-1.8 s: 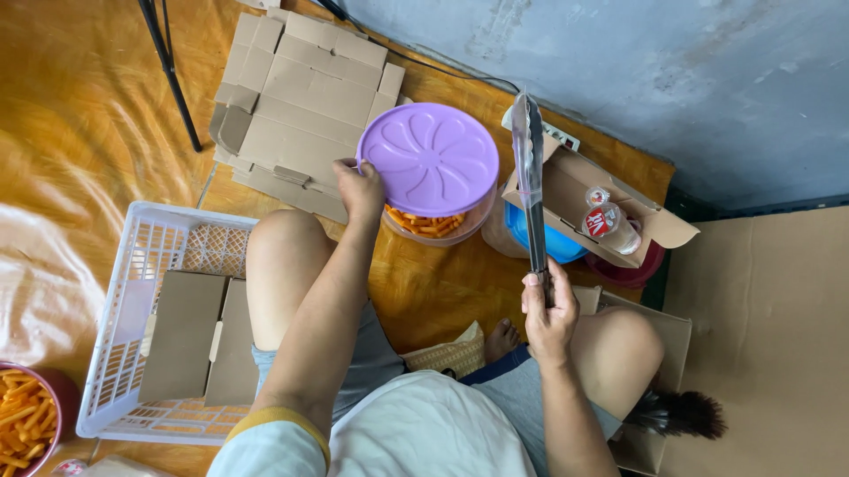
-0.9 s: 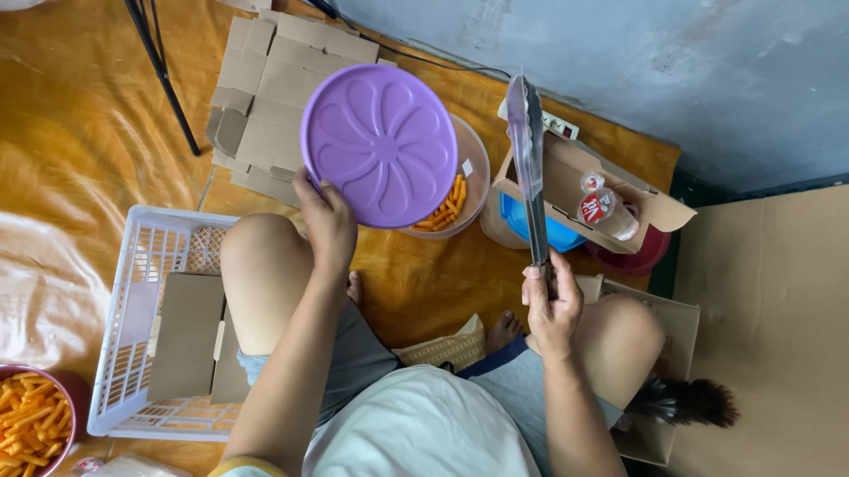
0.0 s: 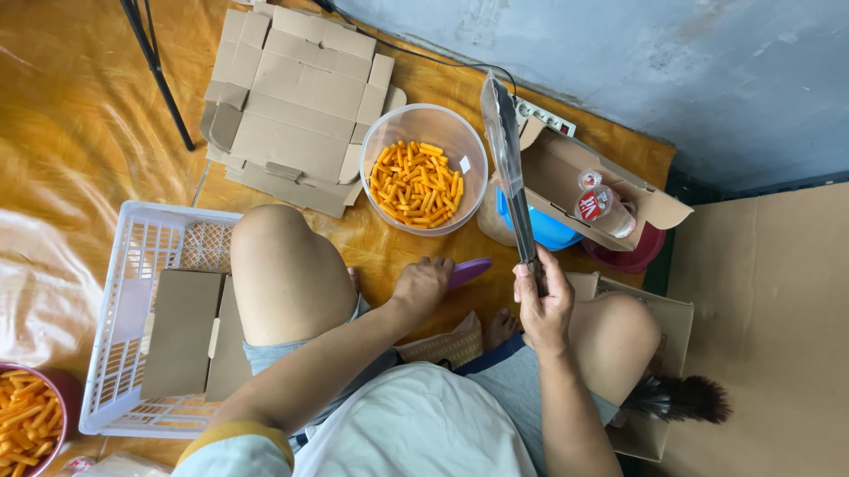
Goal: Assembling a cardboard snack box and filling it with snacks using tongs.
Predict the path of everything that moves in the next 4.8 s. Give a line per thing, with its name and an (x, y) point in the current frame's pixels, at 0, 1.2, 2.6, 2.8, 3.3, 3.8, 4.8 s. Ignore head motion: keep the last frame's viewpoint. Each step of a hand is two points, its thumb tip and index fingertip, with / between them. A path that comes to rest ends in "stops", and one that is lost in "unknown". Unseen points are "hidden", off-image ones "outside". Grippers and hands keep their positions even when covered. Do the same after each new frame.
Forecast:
round purple plastic lid: (464, 273) (476, 224) (468, 234) stops
metal tongs: (513, 189) (495, 191) (487, 232) (483, 255) (487, 236) (492, 220) (443, 212)
small clear plastic bag: (499, 126) (476, 142) (451, 193) (435, 239) (431, 212) (404, 139) (409, 142)
left hand: (436, 275)/(444, 276) (499, 253)/(487, 240) (428, 224)/(442, 153) (430, 264)/(468, 185) (441, 237)/(445, 192) (428, 165)/(398, 112) (440, 168)/(410, 120)
right hand: (526, 269)/(529, 244) (517, 270)/(523, 247) (511, 277)/(516, 250) (516, 285)/(508, 258) (531, 273)/(521, 242) (522, 256)/(522, 232) (450, 233)/(469, 231)

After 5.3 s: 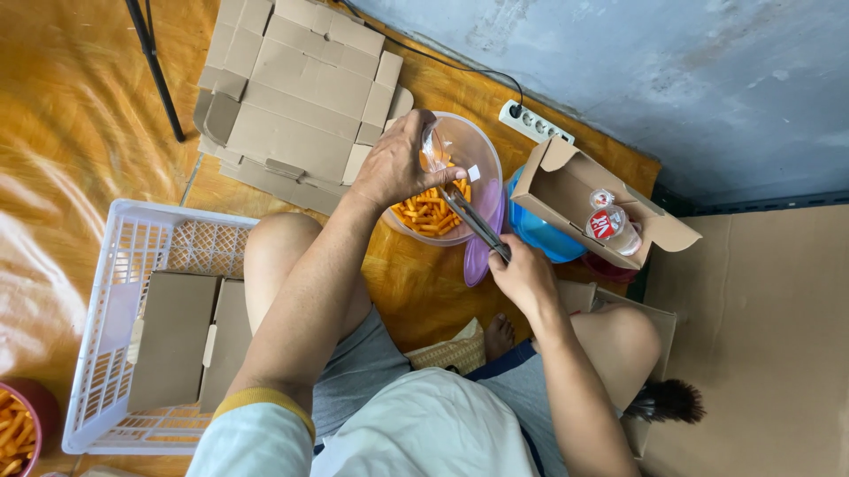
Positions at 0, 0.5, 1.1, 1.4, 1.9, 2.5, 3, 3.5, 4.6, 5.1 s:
metal tongs: (476, 221) (526, 217) (525, 239) (541, 239) (559, 219) (535, 231) (463, 213) (472, 210) (516, 222) (528, 227)
small clear plastic bag: (436, 148) (443, 153) (447, 164) (453, 180) (456, 165) (427, 128) (430, 132) (432, 138) (442, 165) (420, 125)
small bunch of orange snack sticks: hidden (476, 123) (461, 151) (462, 161) (463, 176) hidden hidden hidden hidden hidden
left hand: (463, 175)/(435, 123) (471, 183)/(443, 126) (468, 187)/(453, 136) (476, 189)/(469, 150) (469, 183)/(457, 145) (456, 138)/(422, 100) (460, 144)/(425, 102) (459, 154)/(431, 106) (462, 191)/(455, 140) (448, 137)/(414, 102)
right hand: (493, 253)/(500, 240) (559, 293)/(565, 263) (565, 309)/(569, 273) (586, 288)/(583, 259) (617, 279)/(614, 245) (568, 279)/(568, 249) (472, 236)/(482, 230) (487, 237)/(494, 229) (555, 274)/(554, 246) (549, 265)/(556, 234)

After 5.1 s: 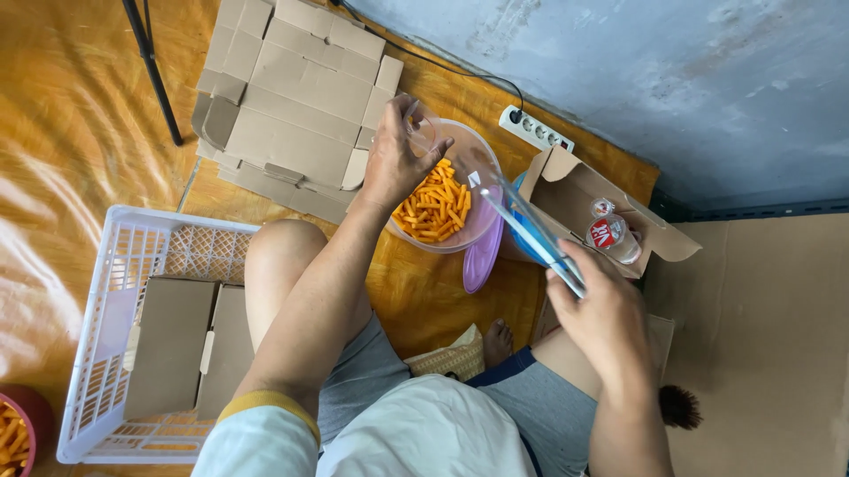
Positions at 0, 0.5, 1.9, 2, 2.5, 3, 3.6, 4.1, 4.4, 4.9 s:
metal tongs: (531, 235) (457, 192) (501, 214) (527, 220) (547, 230) (540, 214) (521, 220) (551, 219) (518, 231) (473, 212)
small clear plastic bag: (422, 131) (429, 135) (430, 142) (435, 148) (450, 170) (460, 174) (443, 171) (438, 157) stops
left hand: (450, 143)/(416, 108) (458, 146)/(428, 104) (450, 159)/(430, 112) (453, 162)/(435, 120) (462, 183)/(458, 140) (471, 201)/(473, 141) (462, 165)/(463, 162) (427, 139)/(431, 139) (423, 129)/(424, 124) (431, 139)/(431, 138)
right hand: (551, 274)/(558, 242) (471, 225)/(475, 200) (524, 257)/(529, 234) (554, 272)/(561, 246) (585, 285)/(582, 251) (570, 247)/(564, 219) (557, 257)/(554, 228) (588, 270)/(591, 233) (543, 273)/(545, 248) (492, 240)/(499, 223)

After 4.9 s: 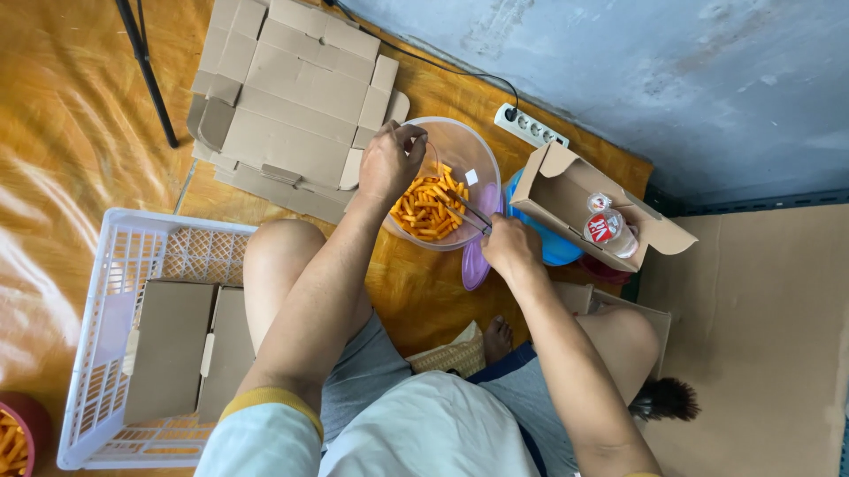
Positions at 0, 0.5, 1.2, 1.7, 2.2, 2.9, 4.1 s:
metal tongs: (467, 212) (480, 218) (492, 229) (514, 227) (472, 224) (479, 218) (506, 228)
small clear plastic bag: (427, 158) (428, 162) (432, 179) (429, 164) (434, 161) (431, 163) (432, 176)
left hand: (423, 140)/(424, 139) (423, 143)/(424, 141) (430, 161)/(434, 157) (420, 145)/(421, 142) (426, 139)/(427, 135) (424, 145)/(426, 143) (427, 155)/(430, 152)
right hand: (486, 240)/(493, 222) (500, 248)/(504, 230) (527, 280)/(527, 246) (546, 281)/(551, 244) (493, 259)/(499, 238) (501, 253)/(503, 233) (542, 284)/(546, 246)

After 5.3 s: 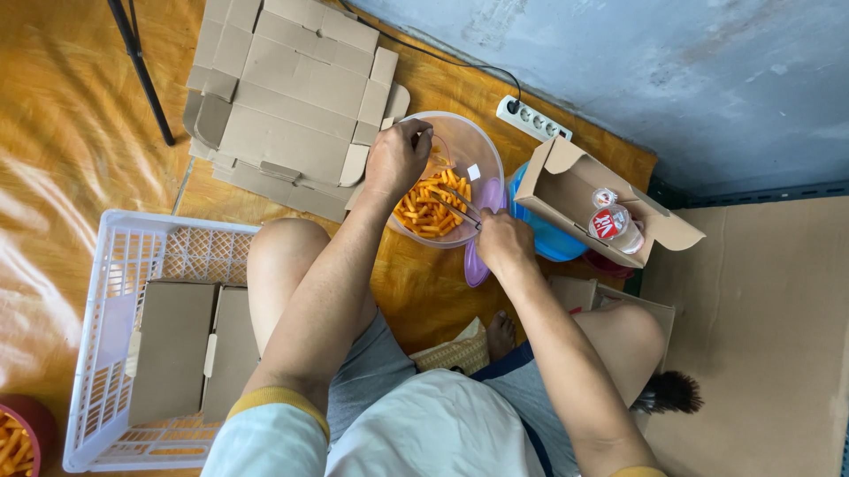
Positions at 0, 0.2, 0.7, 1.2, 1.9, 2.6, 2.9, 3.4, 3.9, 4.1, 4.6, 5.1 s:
metal tongs: (459, 208) (458, 204) (505, 212) (488, 206) (489, 213) (479, 231) (463, 219) (463, 217) (522, 227) (517, 209) (493, 211) (502, 213)
small clear plastic bag: (436, 155) (435, 155) (428, 149) (433, 156) (430, 161) (425, 136) (430, 148) (431, 149) (429, 152) (433, 158) stops
left hand: (429, 132)/(432, 130) (428, 135)/(430, 132) (414, 127)/(418, 124) (425, 135)/(428, 132) (424, 133)/(427, 131) (410, 116)/(416, 111) (423, 129)/(425, 126) (424, 131)/(426, 128) (421, 129)/(423, 127) (425, 134)/(427, 132) (430, 138)/(433, 136) (431, 138)/(435, 135)
right hand: (485, 233)/(486, 217) (482, 231)/(484, 216) (523, 261)/(529, 237) (512, 266)/(518, 241) (511, 270)/(518, 243) (507, 269)/(506, 242) (498, 245)/(486, 228) (489, 246)/(487, 227) (549, 281)/(555, 253) (545, 274)/(554, 245) (516, 270)/(525, 242) (527, 272)/(537, 244)

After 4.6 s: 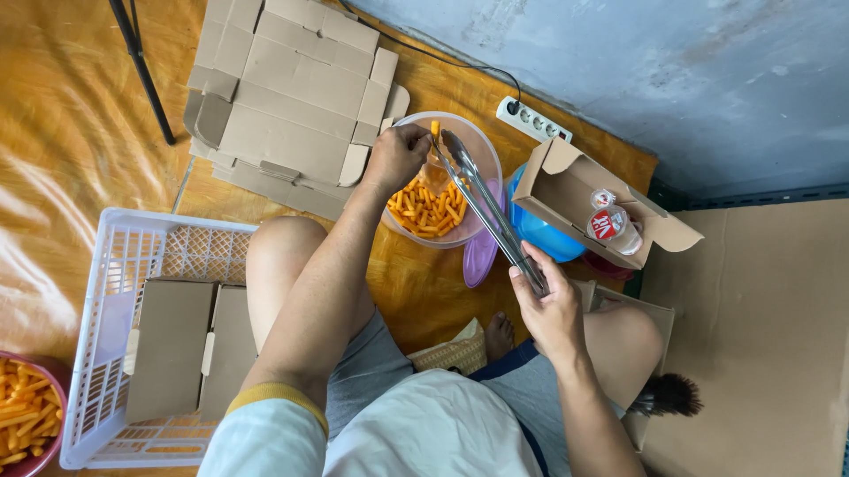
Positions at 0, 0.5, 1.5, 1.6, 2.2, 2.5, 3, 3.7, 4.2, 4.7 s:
metal tongs: (491, 212) (501, 215) (469, 218) (464, 212) (459, 209) (491, 219) (500, 208) (493, 209) (503, 213) (498, 215)
small clear plastic bag: (432, 164) (436, 163) (428, 145) (430, 146) (430, 147) (429, 145) (433, 155) stops
left hand: (429, 139)/(432, 138) (431, 139)/(434, 136) (420, 127)/(423, 124) (421, 125)/(423, 123) (422, 127)/(424, 125) (417, 124)/(420, 122) (424, 130)/(426, 128) stops
right hand: (514, 271)/(523, 244) (525, 273)/(535, 246) (494, 256)/(495, 231) (490, 250)/(491, 225) (481, 239)/(479, 219) (511, 261)/(517, 238) (529, 269)/(536, 243) stops

